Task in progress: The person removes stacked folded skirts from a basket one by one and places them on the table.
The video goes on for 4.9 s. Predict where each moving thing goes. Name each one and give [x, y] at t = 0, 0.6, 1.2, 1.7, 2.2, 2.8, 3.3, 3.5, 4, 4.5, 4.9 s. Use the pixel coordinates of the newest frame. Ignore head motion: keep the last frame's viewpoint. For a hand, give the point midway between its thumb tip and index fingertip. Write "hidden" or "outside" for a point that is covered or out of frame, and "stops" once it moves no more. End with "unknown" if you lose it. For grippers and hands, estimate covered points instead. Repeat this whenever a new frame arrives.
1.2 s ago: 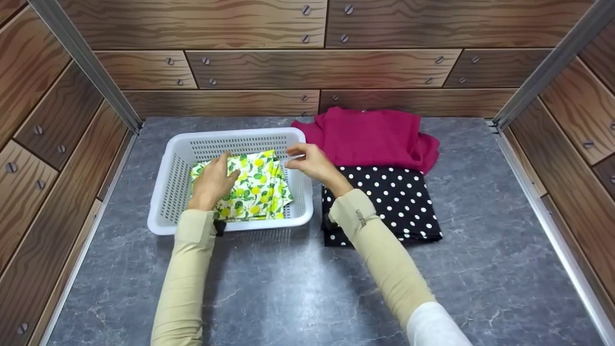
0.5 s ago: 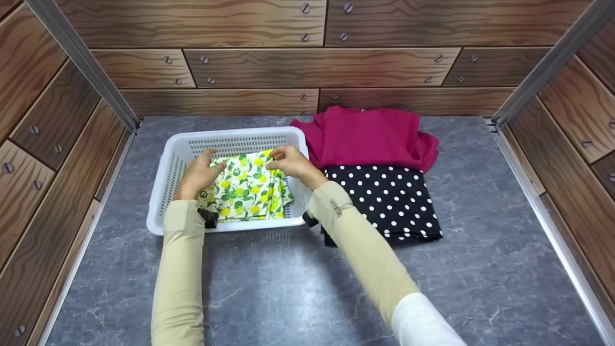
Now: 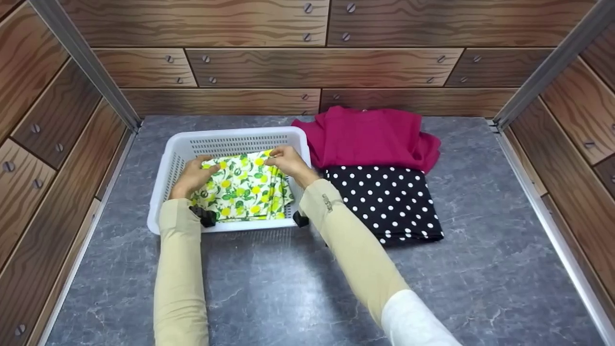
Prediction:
folded lemon-print skirt: [243, 186] [243, 187] [240, 187] [243, 187] [244, 182] [244, 167] [251, 160] [257, 158] [277, 156] [304, 161] [319, 164]
left hand: [227, 166] [220, 173] [219, 177] [233, 181] [228, 178] [227, 164] [230, 159] [234, 158] [255, 154] [280, 159] [295, 163]
right hand: [278, 165] [276, 174] [271, 183] [274, 188] [278, 181] [282, 167] [291, 158] [297, 157] [318, 155] [344, 160] [358, 164]

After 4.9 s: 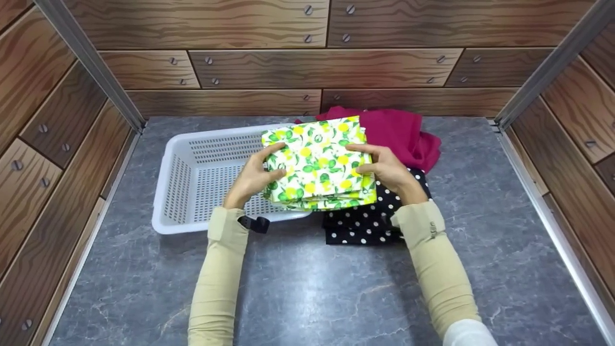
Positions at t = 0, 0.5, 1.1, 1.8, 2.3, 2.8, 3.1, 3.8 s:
folded lemon-print skirt: [319, 163] [340, 165] [363, 167] [402, 178] [423, 187] [444, 191] [456, 191] [471, 200]
left hand: [296, 162] [315, 164] [337, 167] [375, 179] [394, 186] [416, 192] [429, 193] [450, 208]
right hand: [358, 163] [379, 166] [402, 168] [438, 177] [458, 187] [480, 192] [490, 190] [502, 196]

